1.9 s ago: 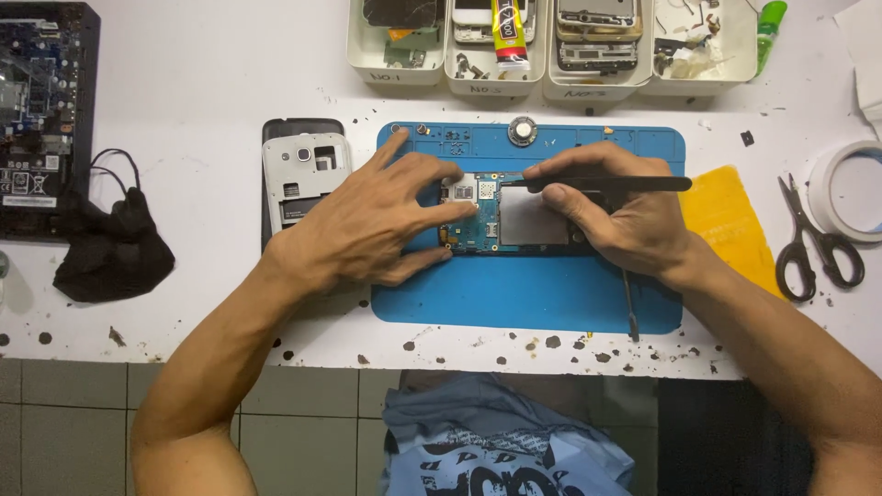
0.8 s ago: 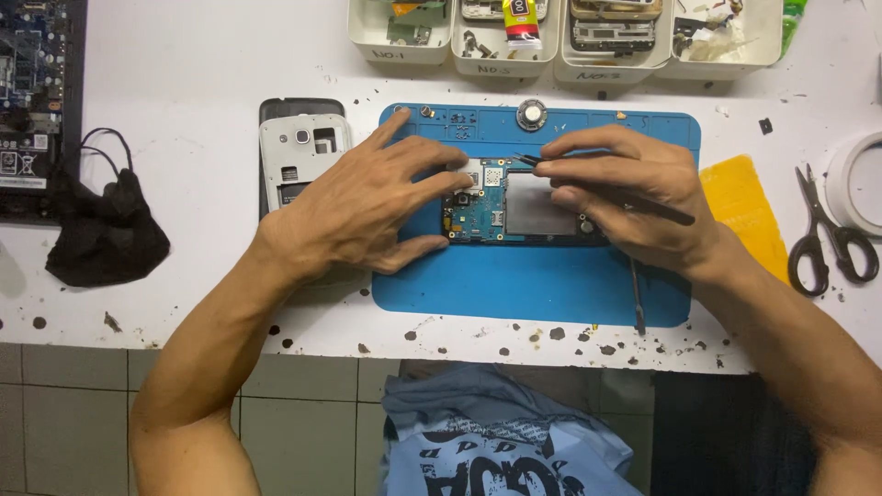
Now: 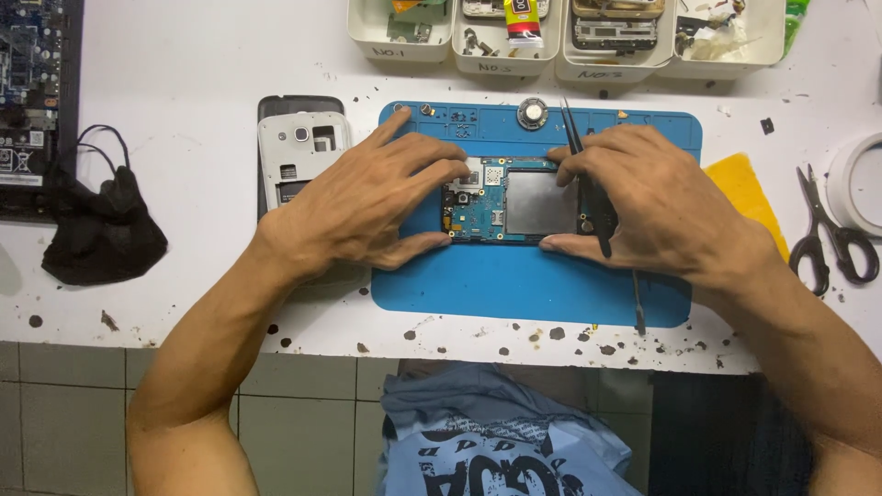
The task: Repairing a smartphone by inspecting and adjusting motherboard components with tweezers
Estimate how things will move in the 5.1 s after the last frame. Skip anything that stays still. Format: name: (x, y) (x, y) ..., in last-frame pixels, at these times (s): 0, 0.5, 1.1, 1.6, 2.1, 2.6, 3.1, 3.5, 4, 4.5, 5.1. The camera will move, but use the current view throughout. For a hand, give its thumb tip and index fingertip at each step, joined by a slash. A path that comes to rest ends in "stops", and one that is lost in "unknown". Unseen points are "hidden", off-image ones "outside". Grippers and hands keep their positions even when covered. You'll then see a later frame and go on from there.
black tweezers: (586, 179) (585, 174) (583, 171) (582, 172) (582, 171) (583, 169) (609, 172) (607, 173) (608, 172) (624, 180) (546, 216)
left hand: (446, 244)/(465, 170) (448, 244)/(468, 167) (447, 243)/(464, 174) (444, 245)/(457, 182) (444, 244)/(457, 180) (445, 244)/(456, 180) (444, 245)/(458, 178) (445, 244)/(462, 177) (445, 245)/(464, 179) (451, 248)/(473, 187) (450, 247)/(469, 187)
right hand: (545, 253)/(562, 178) (546, 245)/(561, 176) (549, 249)/(559, 175) (547, 250)/(558, 173) (546, 249)/(557, 174) (555, 248)/(555, 170) (597, 252)/(578, 164) (594, 241)/(580, 174) (593, 239)/(576, 155) (587, 184)/(587, 151) (509, 233)/(495, 217)

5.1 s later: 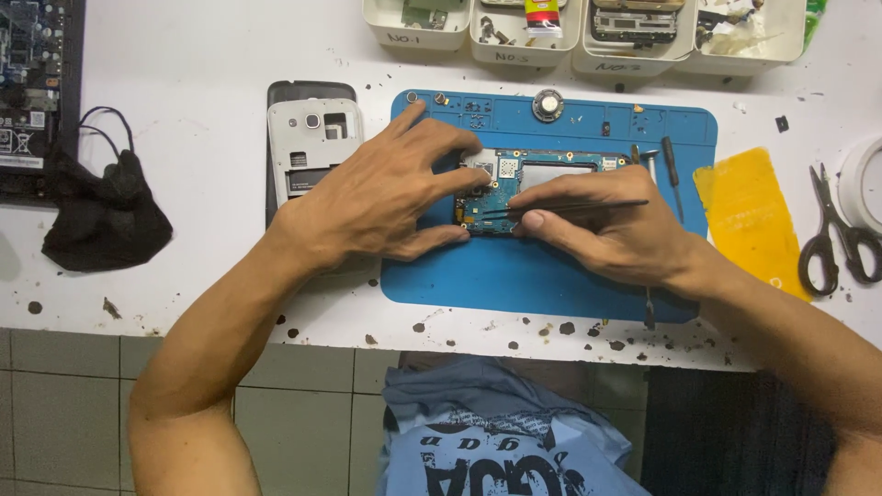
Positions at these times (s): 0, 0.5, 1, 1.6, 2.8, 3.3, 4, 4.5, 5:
black tweezers: (565, 208) (558, 197) (556, 196) (554, 193) (565, 201) (565, 196) (560, 208) (574, 201) (585, 202)
left hand: (463, 238)/(484, 177) (462, 237)/(483, 178) (463, 238)/(485, 176) (464, 239)/(485, 174) (463, 239)/(485, 175) (462, 237)/(484, 175) (438, 228)/(465, 200) (447, 229)/(466, 205) (457, 236)/(464, 217)
right hand: (527, 224)/(512, 207) (523, 208)/(505, 203) (512, 212)/(505, 206) (512, 208)/(509, 210) (527, 222)/(505, 209) (526, 216)/(508, 208) (519, 228)/(497, 209) (531, 209)/(514, 211) (542, 207)/(531, 225)

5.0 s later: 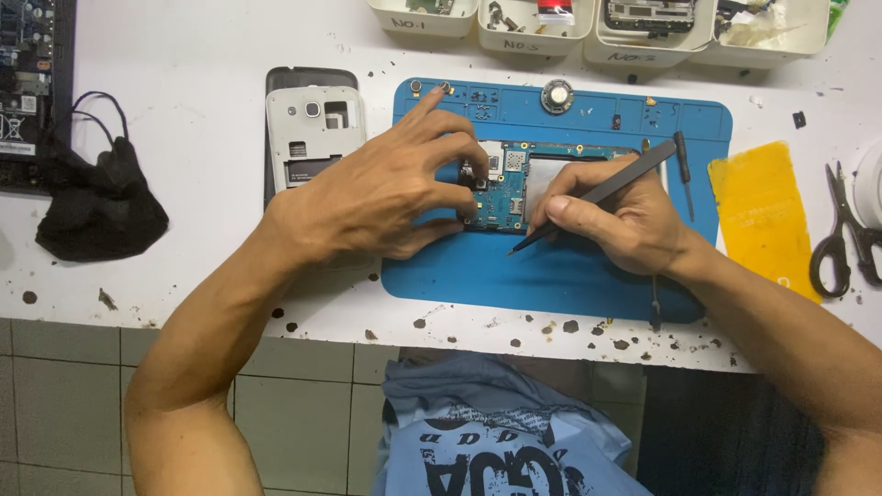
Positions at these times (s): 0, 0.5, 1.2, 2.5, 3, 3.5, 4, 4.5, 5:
black tweezers: (593, 198) (625, 204) (774, 166) (791, 132) (797, 131) (792, 134) (798, 137) (802, 127) (827, 109)
left hand: (460, 231)/(468, 212) (461, 212)/(464, 206) (454, 202)/(469, 201) (461, 207)/(464, 194) (458, 216)/(474, 213) (456, 212)/(479, 198) (448, 114)/(404, 143) (460, 133)/(411, 151) (480, 241)/(502, 129)
right hand: (548, 203)/(536, 221) (568, 213)/(557, 235) (745, 152)/(701, 162) (744, 123)/(717, 140) (741, 124)/(716, 139) (742, 126)/(719, 145) (768, 109)/(739, 140) (775, 96)/(760, 130) (797, 97)/(758, 138)

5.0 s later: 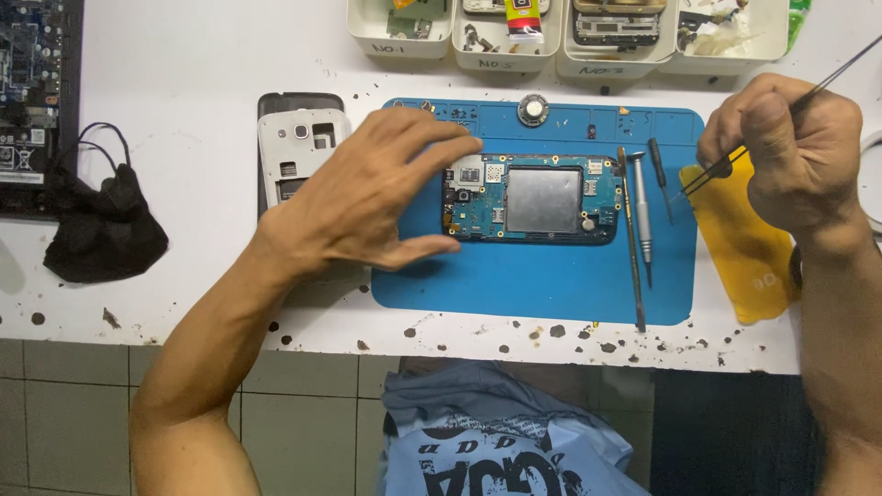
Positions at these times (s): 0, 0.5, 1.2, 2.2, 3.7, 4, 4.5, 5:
black tweezers: (783, 114) (784, 106) (731, 122) (576, 217) (418, 202) stops
left hand: (461, 251)/(476, 145) (457, 244)/(487, 149) (465, 257)/(497, 159) (588, 199)/(576, 170) (420, 181)/(426, 128) (415, 182)/(424, 140) (413, 134)/(376, 177) (413, 127)/(413, 119)
right hand: (752, 104)/(725, 143) (755, 96)/(736, 150) (717, 120)/(691, 165) (569, 254)/(568, 258) (631, 270)/(625, 142) (631, 270)/(624, 144) (651, 161)/(678, 93) (668, 131)/(687, 105)

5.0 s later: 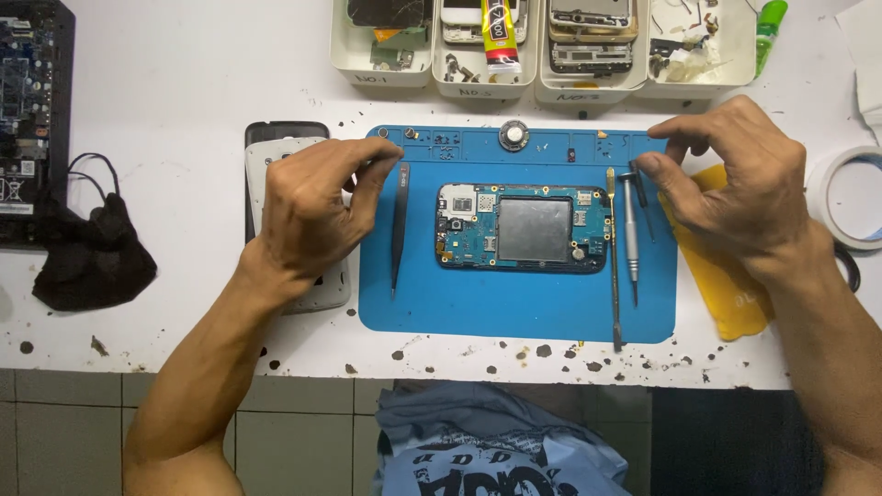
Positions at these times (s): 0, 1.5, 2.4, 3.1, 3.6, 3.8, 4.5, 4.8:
left hand: (393, 158)/(393, 151) (361, 178)/(354, 167) (361, 161)/(356, 152) (337, 139)/(335, 139) (262, 122)/(263, 123) (189, 87)/(210, 99) (216, 62)/(192, 38) (221, 49)/(195, 64)
right hand: (642, 156)/(660, 131) (641, 160)/(660, 131) (640, 157)/(659, 133) (640, 160)/(658, 131) (637, 157)/(655, 133) (639, 156)/(654, 133) (624, 175)/(637, 149) (614, 183)/(629, 155)

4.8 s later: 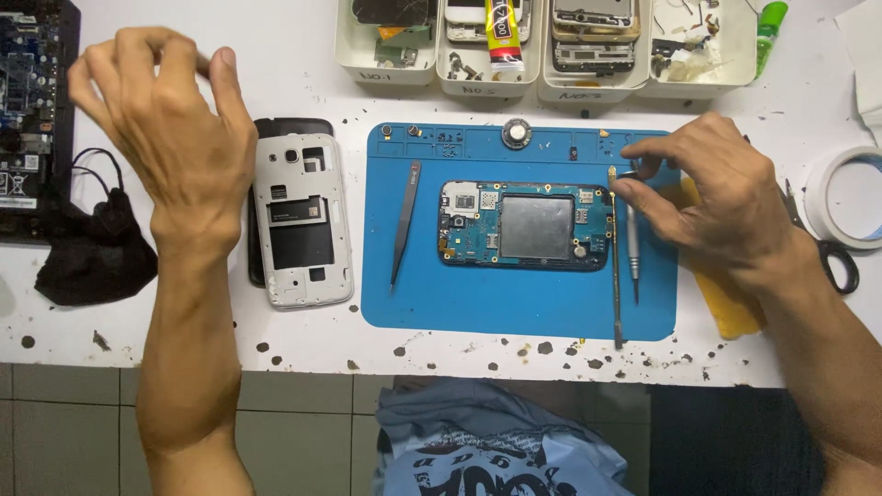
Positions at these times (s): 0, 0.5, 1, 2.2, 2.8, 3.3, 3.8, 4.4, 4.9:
black tweezers: (404, 225) (404, 225) (404, 225) (404, 225) (401, 229) (401, 230) (400, 223) (415, 189) (422, 199)
left hand: (227, 46)/(200, 60) (272, 72)/(269, 56) (319, 104)/(324, 85) (411, 219)/(410, 164) (410, 217)/(407, 171) (409, 214)/(376, 221) (410, 217)/(388, 232) (415, 192)/(413, 165) (432, 209)/(428, 180)
right hand: (615, 182)/(630, 155) (572, 293)/(570, 177) (569, 280)/(564, 181) (570, 281)/(563, 180) (571, 282)/(562, 181) (568, 282)/(560, 182) (568, 279)/(562, 180) (565, 282)/(558, 184) (571, 273)/(576, 175)

